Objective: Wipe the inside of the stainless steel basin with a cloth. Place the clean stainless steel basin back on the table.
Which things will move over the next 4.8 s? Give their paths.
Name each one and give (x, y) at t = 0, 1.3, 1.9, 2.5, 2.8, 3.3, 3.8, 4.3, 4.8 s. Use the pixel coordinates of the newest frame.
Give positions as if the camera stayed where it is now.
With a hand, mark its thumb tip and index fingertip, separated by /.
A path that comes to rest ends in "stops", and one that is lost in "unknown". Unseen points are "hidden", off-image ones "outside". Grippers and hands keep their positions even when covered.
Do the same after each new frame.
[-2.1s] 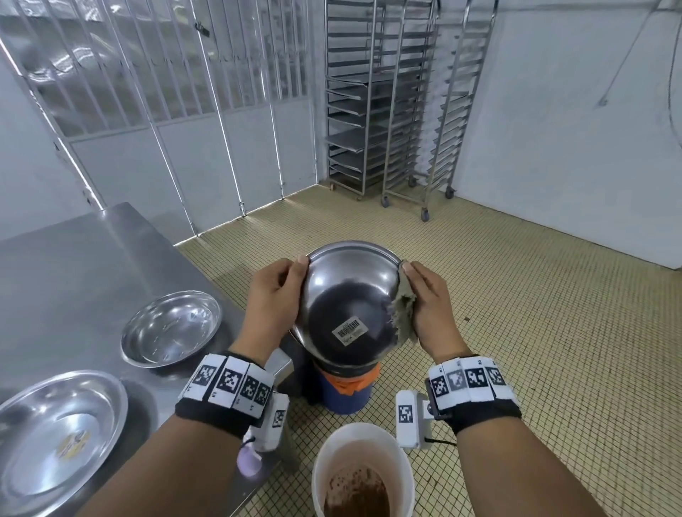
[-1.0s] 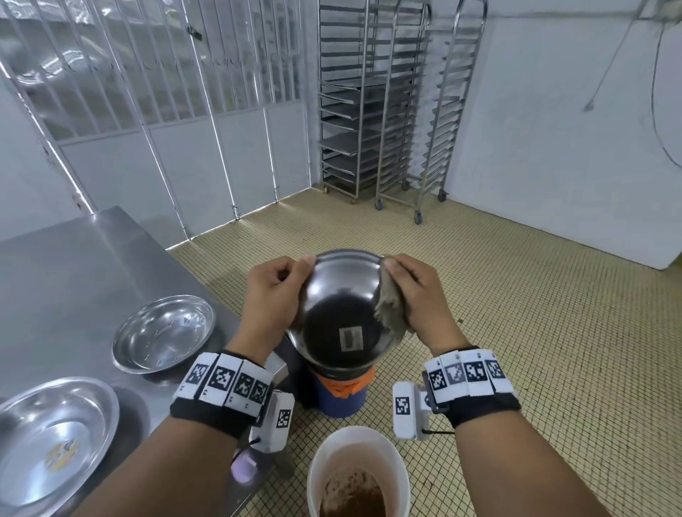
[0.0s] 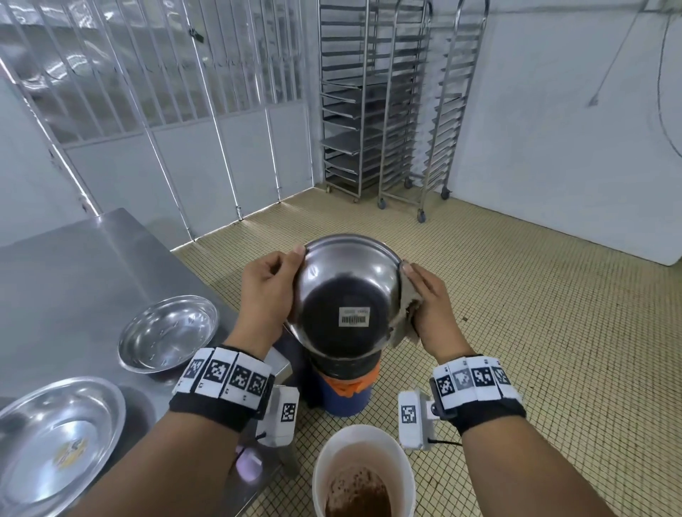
shallow steel basin with barcode sticker: (347, 297) (344, 316) (339, 313) (340, 320) (334, 300) (292, 312) (166, 332) (15, 343) (56, 324)
grey-beige cloth: (407, 304) (380, 300) (387, 309) (373, 306) (387, 301) (316, 327) (234, 325) (93, 337) (115, 318)
left hand: (299, 245)/(304, 273) (310, 258)/(309, 284) (311, 253)/(305, 281) (317, 260)/(317, 275) (288, 245)/(288, 277) (279, 281)/(271, 294) (100, 370)/(80, 339) outside (14, 360)/(7, 343)
right hand: (401, 265)/(386, 276) (378, 260)/(372, 279) (383, 268)/(380, 290) (370, 265)/(370, 289) (386, 260)/(383, 286) (309, 294)/(318, 306) (224, 293)/(238, 291) (77, 301)/(92, 304) (98, 291)/(110, 295)

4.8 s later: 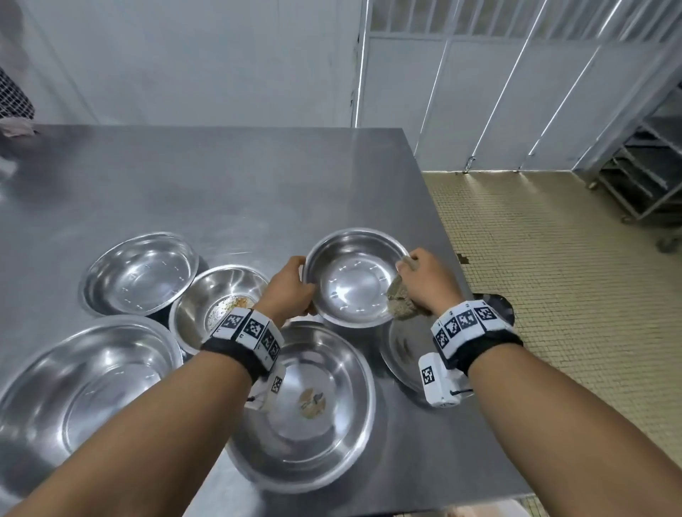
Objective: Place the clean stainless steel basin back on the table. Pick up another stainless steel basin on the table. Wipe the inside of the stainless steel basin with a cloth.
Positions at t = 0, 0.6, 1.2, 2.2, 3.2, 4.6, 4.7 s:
small deep steel basin: (221, 308) (221, 308) (229, 310) (258, 281) (355, 296) outside outside
grey-beige cloth: (400, 296) (392, 282) hidden hidden (426, 337) outside outside
left hand: (311, 288)/(310, 263) (317, 291)/(306, 274) (191, 288)/(174, 295) (209, 304)/(209, 306) (310, 296)/(329, 258) outside outside
right hand: (400, 258)/(405, 266) (391, 252)/(391, 262) (261, 272)/(271, 272) (299, 259)/(297, 264) (425, 295)/(420, 297) outside outside

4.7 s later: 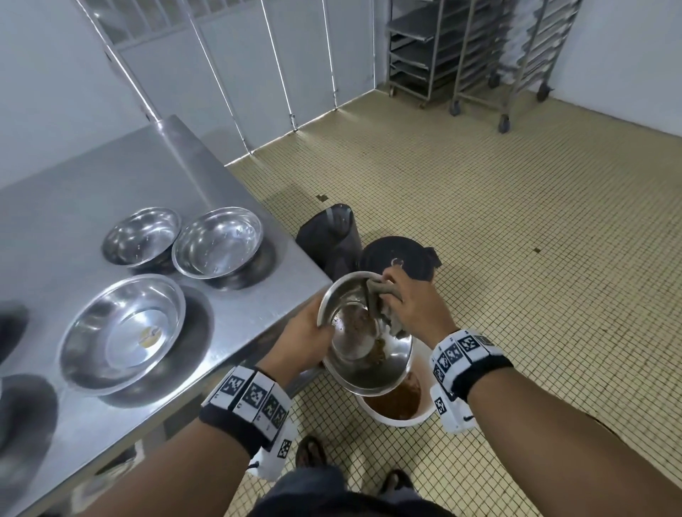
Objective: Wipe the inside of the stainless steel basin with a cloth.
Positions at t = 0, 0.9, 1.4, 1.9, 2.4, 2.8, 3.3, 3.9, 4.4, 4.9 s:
small deep steel basin: (365, 333) (362, 337) (359, 317) (369, 298) (373, 268) (370, 259) (375, 255) (383, 257) (394, 243) (399, 240)
grey-beige cloth: (380, 298) (376, 309) (374, 318) (373, 288) (377, 255) (371, 257) (367, 255) (398, 276) (399, 283) (401, 248)
left hand: (335, 317)/(346, 293) (325, 330)/(338, 296) (337, 303)/(344, 284) (346, 278)/(351, 266) (337, 269)/(344, 242) (331, 254)/(336, 229) (329, 249)/(339, 221) (345, 251)/(354, 222) (356, 237)/(362, 207) (359, 236)/(364, 208)
right hand: (386, 290)/(385, 284) (376, 300)/(372, 292) (376, 308)/(370, 305) (377, 272)/(366, 268) (377, 244)/(372, 242) (376, 254)/(369, 253) (378, 261)/(367, 258) (397, 281)/(395, 275) (403, 283)/(390, 277) (396, 253)/(388, 248)

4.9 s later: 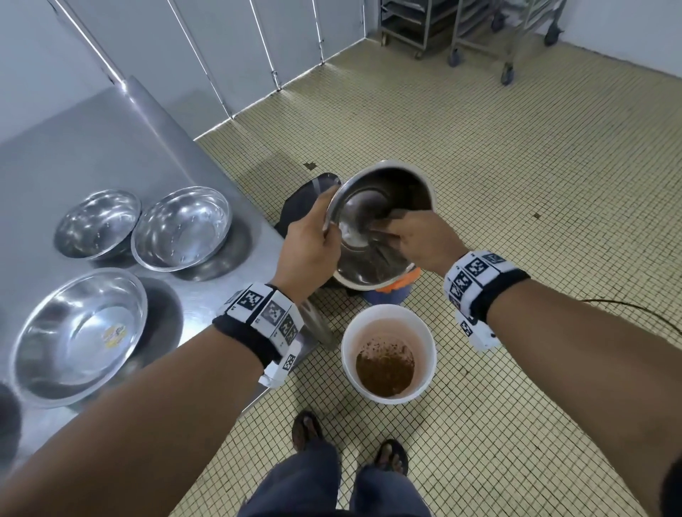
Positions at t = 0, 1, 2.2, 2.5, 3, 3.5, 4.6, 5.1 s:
small deep steel basin: (378, 225) (373, 234) (364, 238) (370, 237) (347, 231) (366, 242) (346, 246) (342, 232)
grey-beige cloth: (383, 231) (353, 221) (375, 293) (379, 243) (369, 291) (380, 254) (353, 282) (389, 230)
left hand: (331, 221)/(336, 187) (321, 235)/(329, 203) (317, 234)/(327, 198) (323, 232)/(334, 196) (302, 231)/(307, 200) (319, 237)/(326, 205) (293, 241)/(312, 215) (287, 226)/(299, 200)
right hand: (376, 238)/(369, 231) (352, 222)/(348, 213) (365, 292)/(355, 281) (375, 239)/(372, 234) (365, 294)/(360, 286) (393, 270)/(382, 244) (346, 287)/(344, 281) (381, 239)/(378, 220)

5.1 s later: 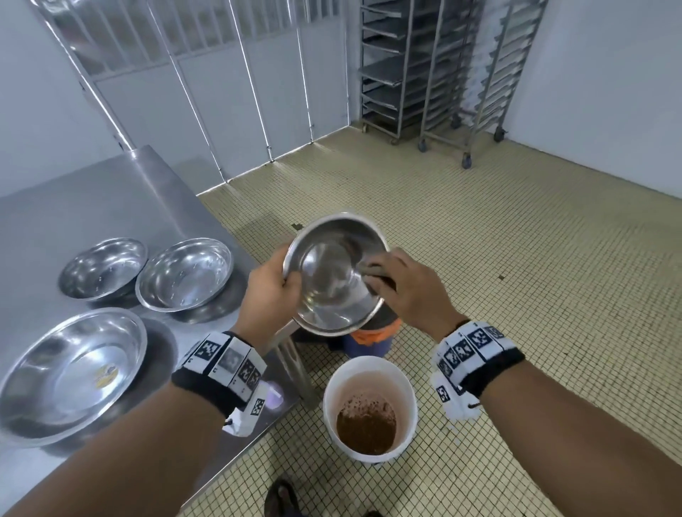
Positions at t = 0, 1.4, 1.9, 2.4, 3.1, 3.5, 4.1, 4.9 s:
small deep steel basin: (337, 274) (323, 288) (310, 301) (345, 283) (362, 281) (352, 258) (355, 204) (347, 197)
grey-beige cloth: (374, 273) (361, 239) (344, 252) (373, 233) (403, 241) (400, 244) (409, 188) (407, 194)
left hand: (293, 268)/(304, 247) (281, 267)/(300, 255) (279, 274)/(300, 259) (315, 248)/(327, 245) (327, 249)/(342, 247) (309, 244)/(321, 241) (303, 204)/(306, 179) (293, 194)/(295, 169)
right hand: (368, 279)/(365, 265) (365, 248)/(360, 202) (345, 246)/(346, 227) (365, 245)/(371, 239) (383, 240)/(404, 214) (388, 245)/(400, 235) (397, 192)/(406, 183) (387, 202)/(412, 192)

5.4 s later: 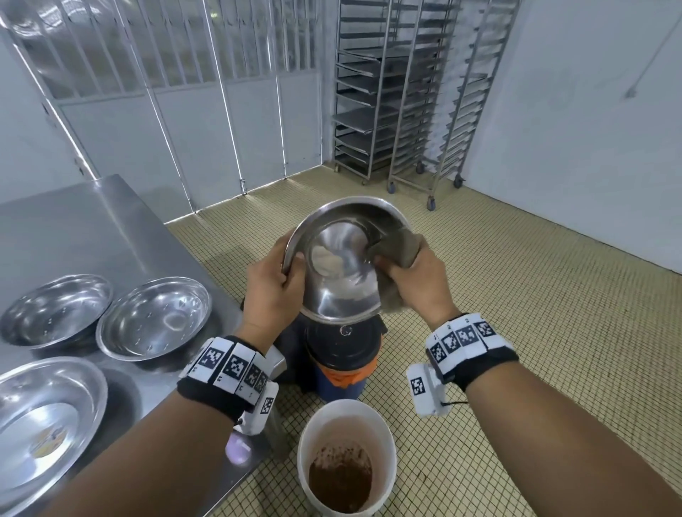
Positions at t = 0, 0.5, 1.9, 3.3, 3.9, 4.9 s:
small deep steel basin: (347, 260) (360, 279) (352, 255) (353, 233) (358, 257) (369, 262)
grey-beige cloth: (396, 255) (400, 229) (403, 244) (400, 249) (407, 222) (402, 208)
left hand: (295, 253)/(302, 236) (311, 264)/(325, 259) (314, 228)/(325, 222) (307, 216)/(320, 222) (321, 225)/(336, 221) (331, 224)/(349, 222)
right hand: (375, 257)/(398, 243) (387, 240)/(401, 217) (390, 250)/(401, 240) (381, 246)/(393, 245) (397, 226)/(404, 212) (399, 227)/(399, 191)

